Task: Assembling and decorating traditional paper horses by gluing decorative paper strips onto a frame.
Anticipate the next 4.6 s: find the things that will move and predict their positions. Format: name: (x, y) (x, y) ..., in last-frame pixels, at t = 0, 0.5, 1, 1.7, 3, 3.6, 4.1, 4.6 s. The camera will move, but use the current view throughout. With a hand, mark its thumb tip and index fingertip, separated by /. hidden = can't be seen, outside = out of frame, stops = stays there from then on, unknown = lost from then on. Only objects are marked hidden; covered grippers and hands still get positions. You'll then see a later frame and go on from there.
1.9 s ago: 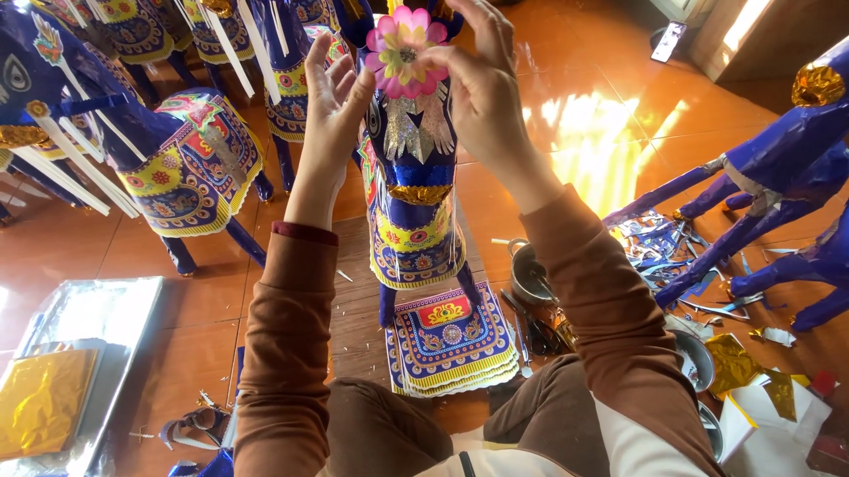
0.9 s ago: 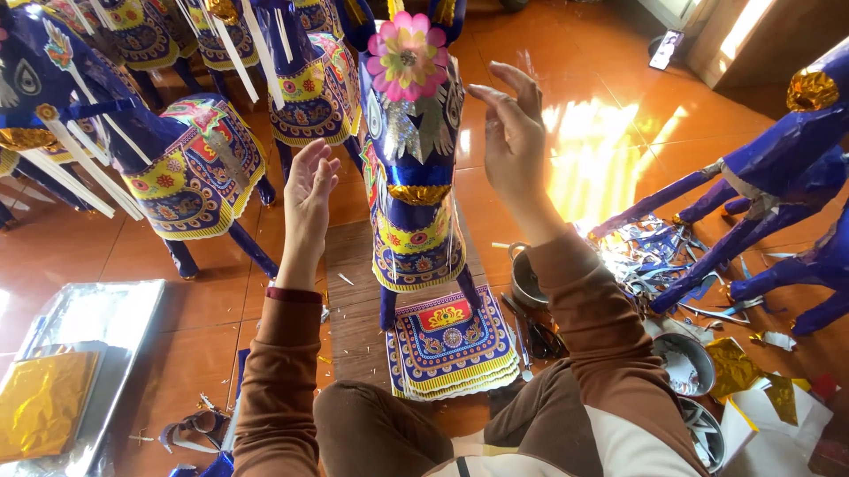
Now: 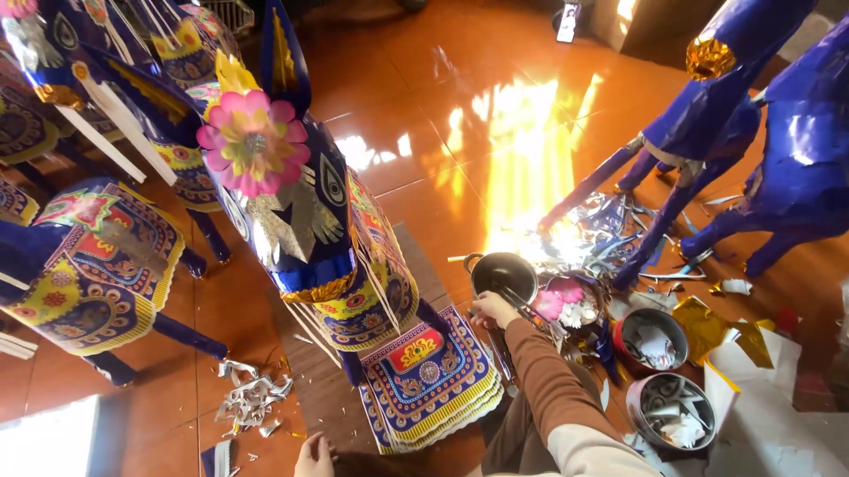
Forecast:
left hand: (325, 435)/(324, 430) (347, 385)/(335, 370) (283, 329)/(264, 306) (315, 316)/(303, 283) (307, 317)/(299, 283) (304, 319)/(299, 285) (276, 319)/(266, 287) (325, 358)/(322, 337)
right hand: (475, 306)/(474, 302) (421, 199)/(407, 181) (357, 158)/(322, 144) (347, 166)/(309, 149) (344, 140)/(309, 129) (245, 218)/(235, 175) (437, 137)/(382, 132) (462, 350)/(453, 346)

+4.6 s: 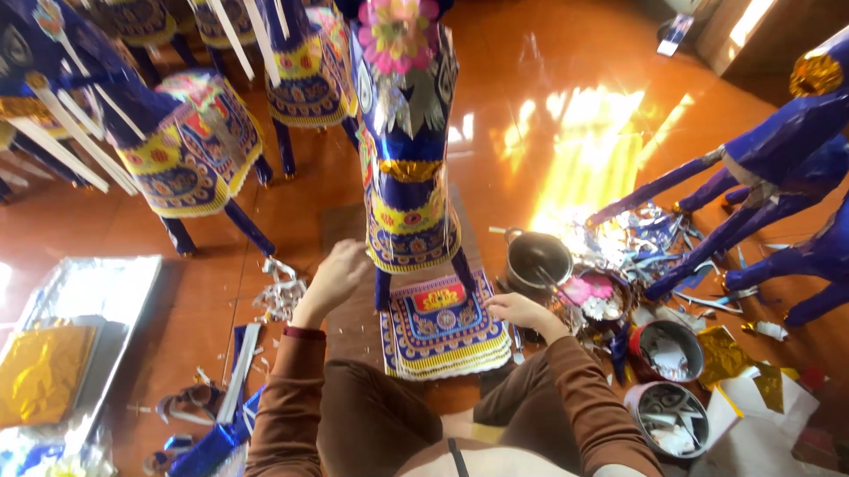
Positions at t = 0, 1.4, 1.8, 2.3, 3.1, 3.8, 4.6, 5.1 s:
left hand: (372, 272)/(373, 255) (408, 170)/(360, 128) (407, 155)/(371, 126) (401, 158)/(368, 126) (375, 154)/(350, 121) (398, 168)/(361, 115) (371, 327)/(362, 309) (377, 311)/(363, 287)
right hand: (490, 311)/(482, 305) (436, 211)/(434, 169) (434, 206)/(434, 163) (424, 203)/(432, 156) (449, 156)/(439, 134) (441, 140)/(432, 121) (469, 271)/(471, 260) (439, 280)/(435, 266)

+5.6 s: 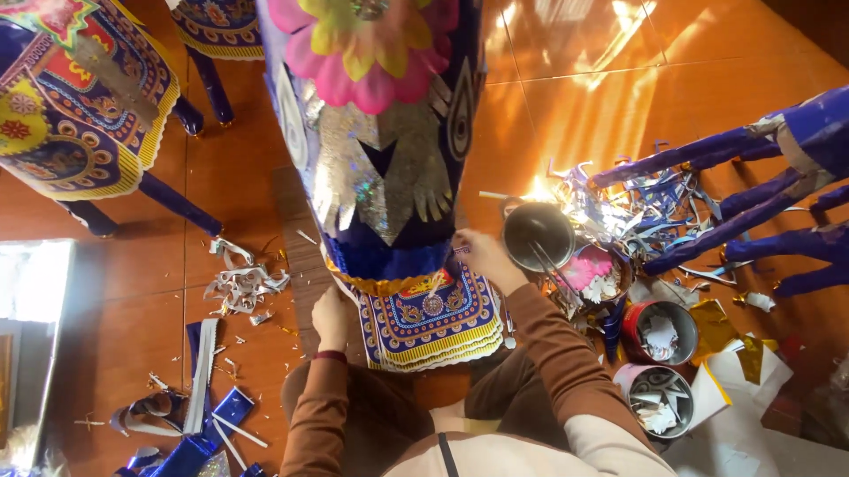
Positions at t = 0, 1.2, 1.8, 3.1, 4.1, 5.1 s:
decorated paper horse with pink flower: (385, 199) (370, 175) (392, 174) outside (414, 60) (414, 60)
plain blue paper horse: (816, 139) (816, 139) (816, 139) (816, 139) (816, 139) outside
left hand: (356, 299)/(352, 296) (384, 286)/(384, 284) (353, 282)/(329, 260) (388, 260)/(384, 266) (426, 324)/(414, 295) (513, 442)/(537, 424)
right hand: (457, 248)/(458, 233) (487, 217)/(496, 178) (458, 275)/(457, 255) (393, 30)/outside (657, 290)/(649, 297) (801, 150)/(840, 126)

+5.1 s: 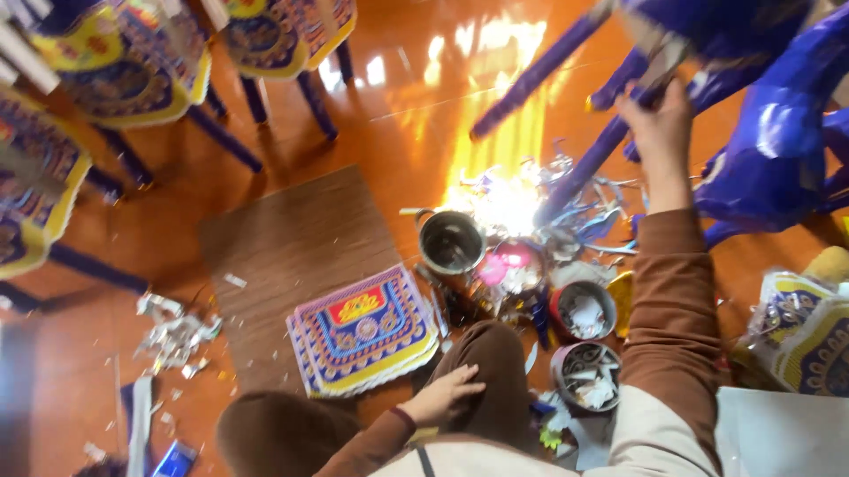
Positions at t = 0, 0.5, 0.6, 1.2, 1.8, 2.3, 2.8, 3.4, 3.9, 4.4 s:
plain blue paper horse: (710, 27) (433, 141) (349, 137) (321, 150) (330, 147) (314, 157) (318, 153) (312, 131) (347, 138) (344, 130)
glue brush: (493, 231) (493, 231) (493, 231) (493, 231) hidden hidden (490, 228) (457, 244) (295, 117) (260, 76)
left hand: (461, 401)/(481, 381) (328, 360)/(327, 345) (331, 358)/(320, 335) (320, 311)/(282, 296) (318, 293)/(296, 280) (313, 293)/(293, 287) (308, 316)/(271, 297) (315, 305)/(286, 288) (318, 295)/(304, 278) (311, 289)/(301, 278)
right hand: (621, 90)/(642, 67) (302, 216)/(325, 200) (258, 246)/(290, 236) (310, 293)/(317, 256) (389, 228)/(400, 214) (408, 238)/(414, 214) (494, 240)/(495, 242) (473, 266)/(467, 254) (325, 193)/(315, 164) (303, 171)/(297, 143)

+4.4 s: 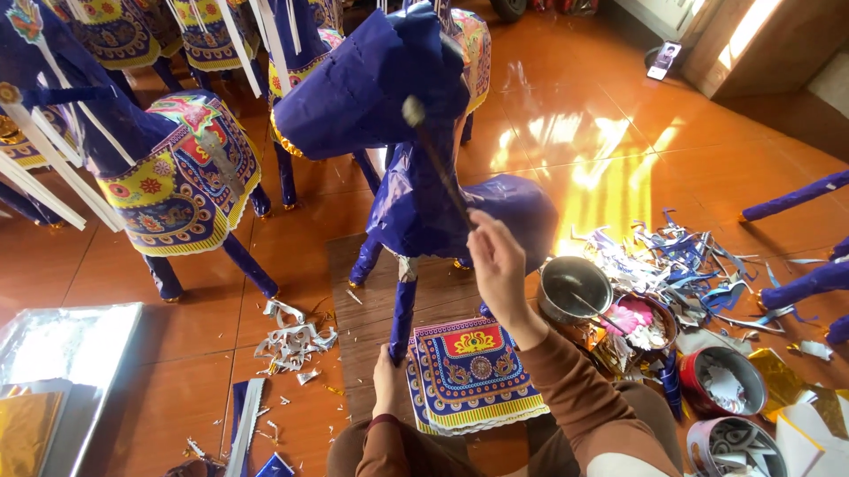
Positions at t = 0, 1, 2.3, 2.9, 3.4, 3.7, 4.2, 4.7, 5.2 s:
plain blue paper horse: (451, 212) (445, 229) (451, 213) (438, 218) (440, 218) (432, 212) (437, 212) (434, 213) (431, 217)
glue brush: (440, 166) (594, 301) (455, 281) (551, 248) (466, 269) (475, 264) (482, 262) (553, 232) (531, 245)
right hand: (467, 240)/(468, 217) (590, 312)/(589, 316) (459, 319)/(447, 313) (535, 289)/(531, 279) (439, 312)/(444, 302) (437, 316)/(438, 308) (463, 305)/(452, 299) (533, 279)/(529, 261) (506, 295)/(503, 282)

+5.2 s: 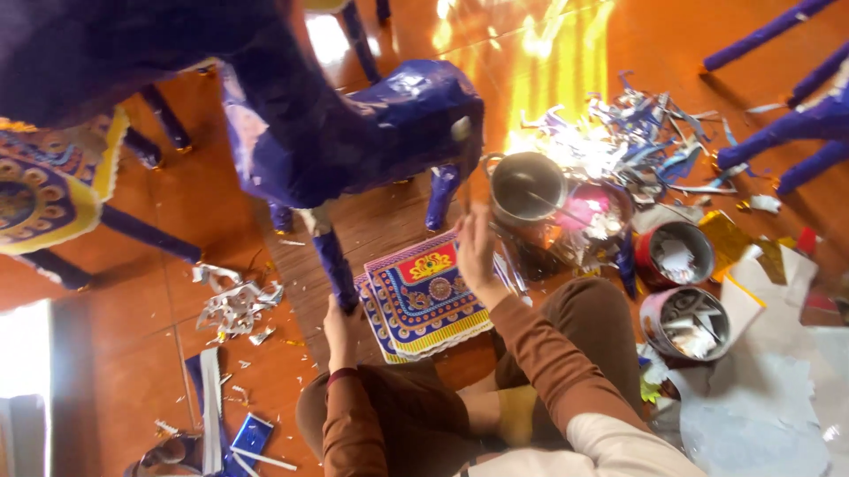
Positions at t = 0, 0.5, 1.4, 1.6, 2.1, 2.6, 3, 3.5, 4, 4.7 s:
plain blue paper horse: (352, 139) (365, 143) (330, 186) stops
glue brush: (467, 170) (376, 221) (499, 230) (472, 265) (441, 312) (415, 268) (462, 322) (448, 281) (511, 213) (484, 223)
left hand: (368, 302)/(351, 298) (367, 303)/(350, 299) (391, 345)/(389, 324) (395, 357)/(388, 326) (398, 360)/(389, 330) (397, 360)/(388, 330) (399, 362)/(390, 333) (400, 360)/(395, 335) (396, 351)/(393, 333) (287, 372)/(286, 365)
right hand: (458, 221)/(454, 206) (413, 252)/(405, 243) (529, 245)/(527, 244) (483, 287)/(472, 280) (465, 319)/(458, 319) (440, 285)/(432, 275) (475, 320)/(468, 317) (472, 291)/(468, 289) (511, 236)/(510, 234) (548, 233)/(550, 235)

